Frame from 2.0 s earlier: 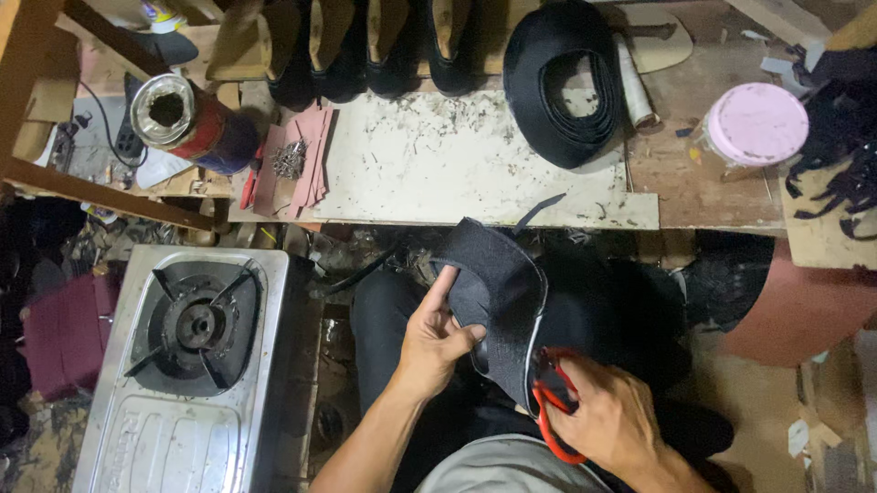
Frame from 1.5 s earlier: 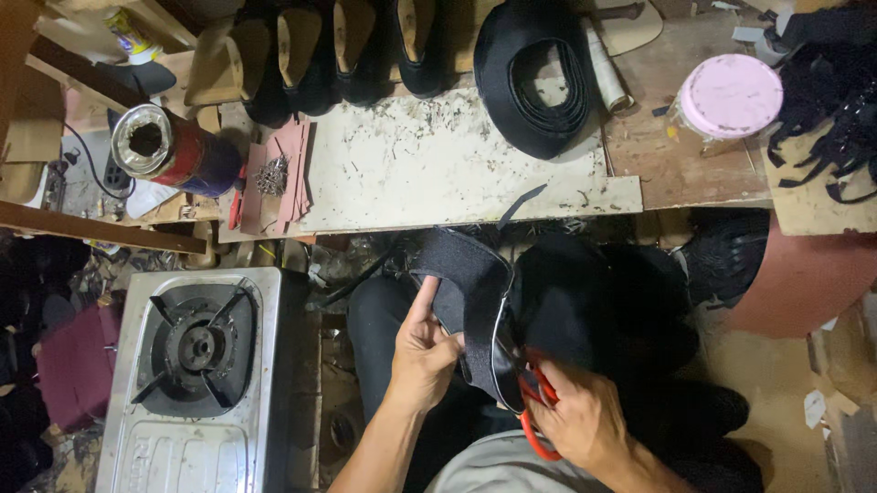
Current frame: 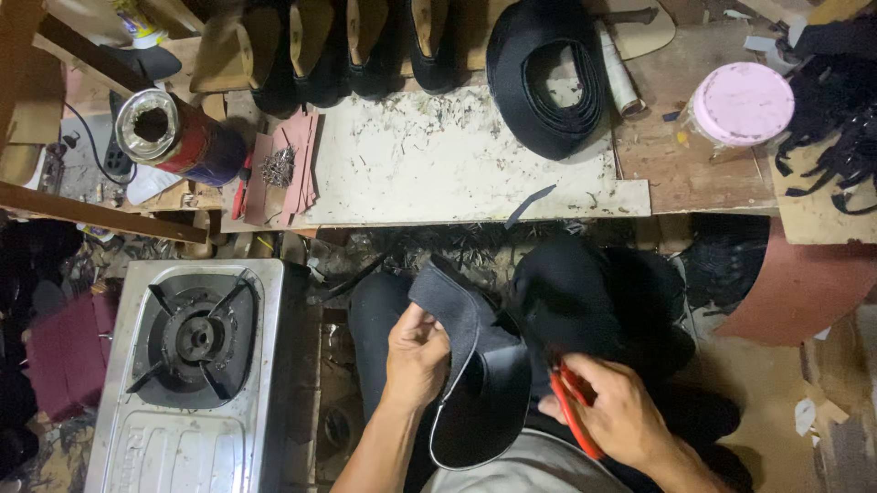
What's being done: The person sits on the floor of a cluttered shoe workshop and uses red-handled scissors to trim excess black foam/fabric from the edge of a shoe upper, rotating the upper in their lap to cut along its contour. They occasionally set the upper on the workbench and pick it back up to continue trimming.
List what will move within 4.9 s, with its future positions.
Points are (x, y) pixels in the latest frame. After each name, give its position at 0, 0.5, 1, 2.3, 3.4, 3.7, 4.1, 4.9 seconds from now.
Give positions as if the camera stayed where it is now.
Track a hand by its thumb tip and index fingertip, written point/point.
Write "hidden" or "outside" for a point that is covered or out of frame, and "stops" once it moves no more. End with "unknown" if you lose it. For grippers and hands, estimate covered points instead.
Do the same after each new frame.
red-handled scissors: (559, 377) (553, 384) (547, 384) (543, 379) (566, 367) (569, 370) (558, 332) (560, 354)
black shoe upper: (477, 359) (483, 370) (470, 364) (476, 370) (474, 365) (467, 362) (517, 367) (462, 361)
left hand: (459, 331)/(452, 288) (462, 341)/(456, 297) (460, 343)/(440, 289) (465, 356)/(456, 307) (461, 361)/(458, 309) (464, 360)/(456, 301) (483, 373)/(481, 316) (467, 346)/(455, 297)
right hand: (541, 407)/(559, 378) (551, 411)/(555, 365) (543, 411)/(553, 378) (535, 404)/(548, 374) (566, 403)/(585, 355) (564, 404)/(581, 361) (550, 379)/(555, 337) (545, 387)/(547, 365)

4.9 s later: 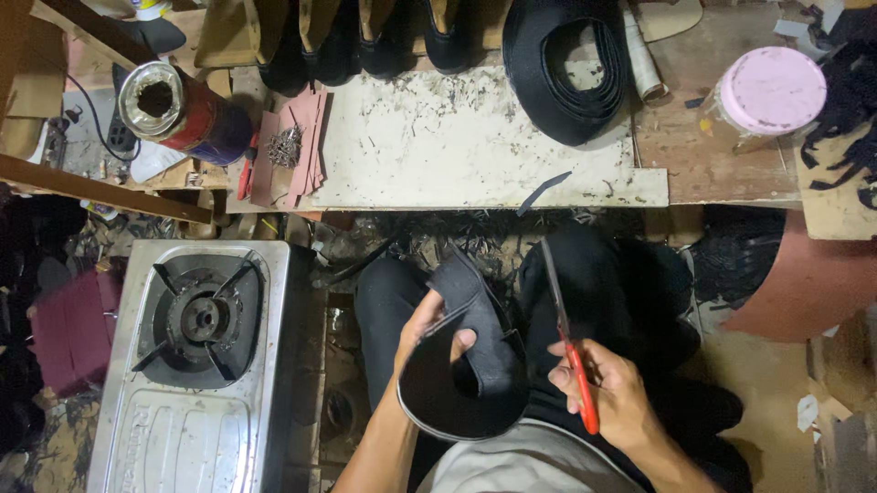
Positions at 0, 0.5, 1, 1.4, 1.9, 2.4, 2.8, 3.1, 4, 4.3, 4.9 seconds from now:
red-handled scissors: (569, 345) (567, 323) (586, 325) (566, 339) (574, 364) (559, 381) (547, 376) (549, 371) (542, 371) (540, 367) (572, 345)
black shoe upper: (470, 349) (506, 386) (483, 368) (505, 328) (492, 340) (498, 306) (478, 321) (471, 318) (478, 368) stops
left hand: (476, 335)/(464, 285) (492, 350)/(505, 340) (480, 337)/(482, 302) (480, 345)/(472, 295) (492, 353)/(479, 307) (473, 343)/(455, 286) (467, 347)/(451, 285) (466, 330)/(452, 285) (467, 334)/(465, 309) (473, 338)/(471, 313) (469, 336)/(471, 321)
right hand: (553, 377)/(554, 355) (542, 351)/(557, 345) (566, 351)/(564, 354) (550, 360)/(556, 351) (551, 389)/(567, 348) (553, 404)/(570, 359) (538, 407)/(553, 368) (534, 409)/(560, 381) (537, 398)/(551, 365) (537, 392)/(552, 362) (550, 371)/(562, 355)

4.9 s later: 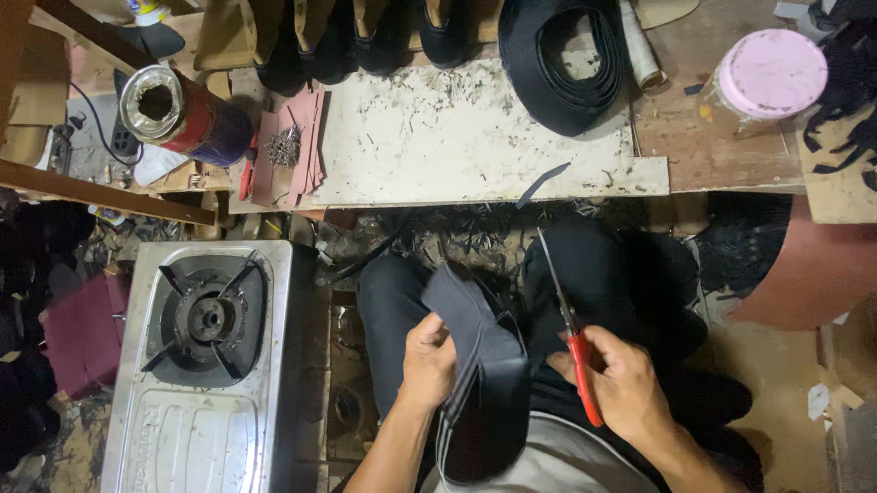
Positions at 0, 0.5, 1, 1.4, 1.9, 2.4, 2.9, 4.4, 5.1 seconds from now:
red-handled scissors: (574, 336) (552, 314) (550, 322) (685, 315) (673, 378) (714, 393) (793, 443) outside outside
black shoe upper: (482, 367) (565, 396) (497, 405) (558, 371) (537, 360) (567, 368) (740, 422) outside outside
left hand: (471, 329)/(472, 314) (502, 355)/(517, 342) (520, 372)/(528, 352) (443, 304)/(457, 290) (440, 305)/(451, 279) (440, 304)/(438, 272) (392, 294)/(403, 263) (604, 472)/(600, 405) outside
right hand: (552, 362)/(564, 346) (541, 339)/(549, 327) (551, 340)/(532, 328) (628, 371)/(628, 334) (621, 400)/(631, 379) (674, 420)/(683, 395) (758, 442)/(776, 446) outside outside

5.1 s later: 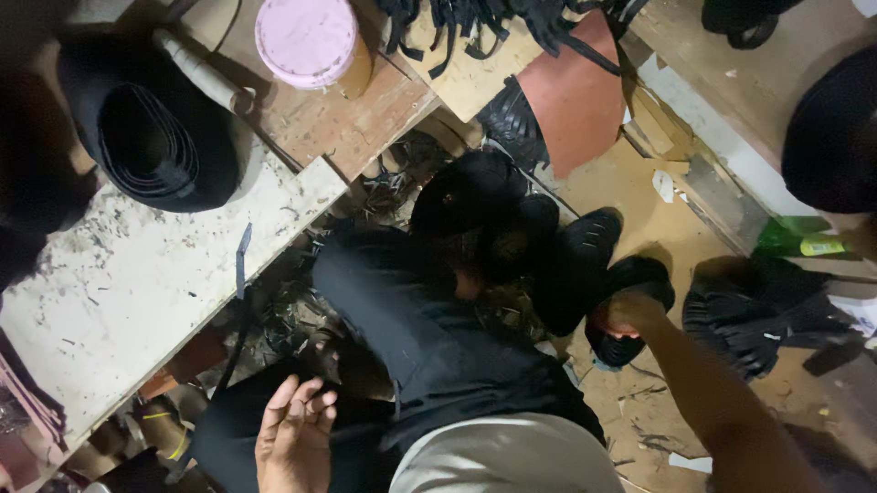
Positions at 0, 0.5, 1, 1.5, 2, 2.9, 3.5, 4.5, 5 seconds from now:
red-handled scissors: (611, 329) (619, 295) (511, 215) (386, 304) (398, 289) (376, 244) (287, 255) (314, 262) (324, 257)
black shoe upper: hidden hidden hidden hidden hidden (351, 326) (276, 299) (248, 292) (252, 287)
nested stack of black shoe uppers: (148, 126) (148, 126) (148, 126) (222, 47) (227, 115) (185, 189) stops
left hand: (293, 404)/(294, 376) (307, 368)/(308, 344) (231, 233)/(206, 202) (245, 110)/(192, 53) (244, 244)/(208, 199) (292, 298)/(296, 285) (268, 291)/(245, 270) (253, 307)/(230, 275) (260, 305)/(242, 279)
right hand: (580, 315)/(584, 309) (588, 293)/(594, 294) (491, 250)/(498, 227) (362, 311)/(360, 283) (389, 308)/(380, 273) (338, 282)/(340, 264) (287, 279)/(285, 260) (330, 272)/(313, 254) (342, 270)/(327, 254)

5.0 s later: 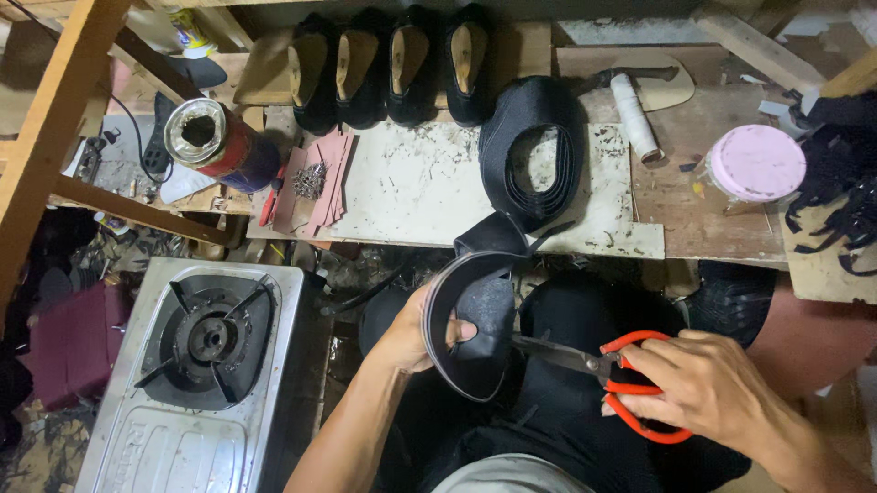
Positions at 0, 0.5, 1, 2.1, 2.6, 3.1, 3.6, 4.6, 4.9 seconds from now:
red-handled scissors: (610, 370) (582, 368) (540, 376) (540, 394) (560, 370) (566, 362) (573, 410) (562, 400) (563, 401)
black shoe upper: (477, 304) (496, 302) (483, 329) (488, 338) (492, 359) (504, 380) (470, 368) (474, 386) (479, 384)
left hand: (471, 335)/(469, 281) (473, 320)/(455, 252) (491, 332)/(468, 268) (487, 342)/(469, 277) (490, 341)/(481, 294) (495, 363)/(494, 305) (477, 354)/(465, 300) (483, 361)/(478, 315) (487, 362)/(479, 312)
right hand: (620, 409)/(621, 373) (576, 415)/(594, 368) (530, 405)/(548, 370) (533, 419)/(544, 388) (555, 385)/(545, 388) (547, 387)/(562, 377) (561, 446)/(579, 394) (548, 435)/(562, 384) (553, 430)/(565, 391)

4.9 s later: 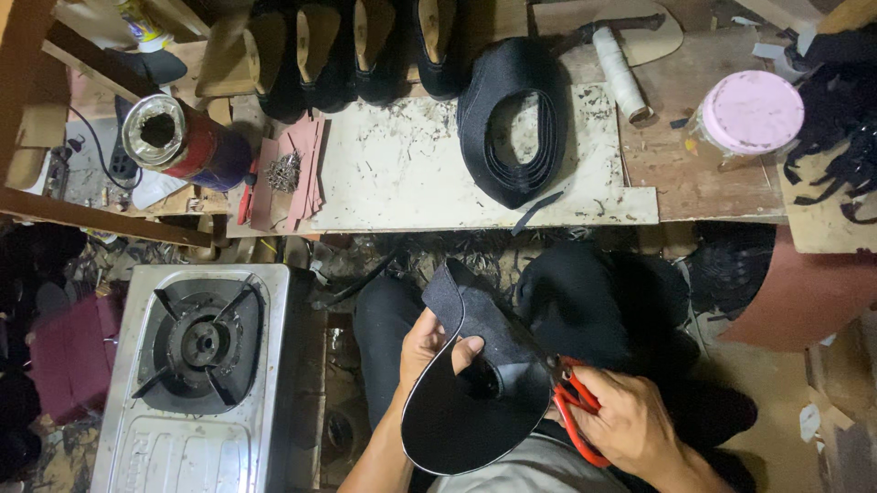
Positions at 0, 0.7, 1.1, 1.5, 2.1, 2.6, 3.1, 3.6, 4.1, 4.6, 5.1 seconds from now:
red-handled scissors: (560, 377) (558, 375) (563, 363) (562, 376) (577, 358) (577, 360) (562, 376) (559, 379) (555, 387) (553, 380) (559, 378)
black shoe upper: (474, 367) (487, 367) (451, 360) (443, 356) (469, 353) (461, 349) (473, 327) (486, 348) (470, 354) (477, 367) (486, 353)
left hand: (481, 344)/(469, 294) (482, 343)/(477, 302) (467, 344)/(463, 289) (470, 344)/(457, 288) (468, 358)/(468, 326) (465, 355)/(459, 336) (463, 323)/(444, 281) (461, 330)/(449, 281) (472, 347)/(457, 287) (480, 350)/(467, 295) (479, 341)/(464, 292)
right hand: (552, 407)/(563, 366) (553, 399)/(568, 379) (559, 392)/(570, 355) (550, 410)/(566, 379) (573, 403)/(589, 347) (577, 400)/(593, 356) (556, 410)/(571, 367) (554, 407)/(568, 373) (542, 419)/(563, 374) (548, 408)/(562, 385) (553, 408)/(568, 371)

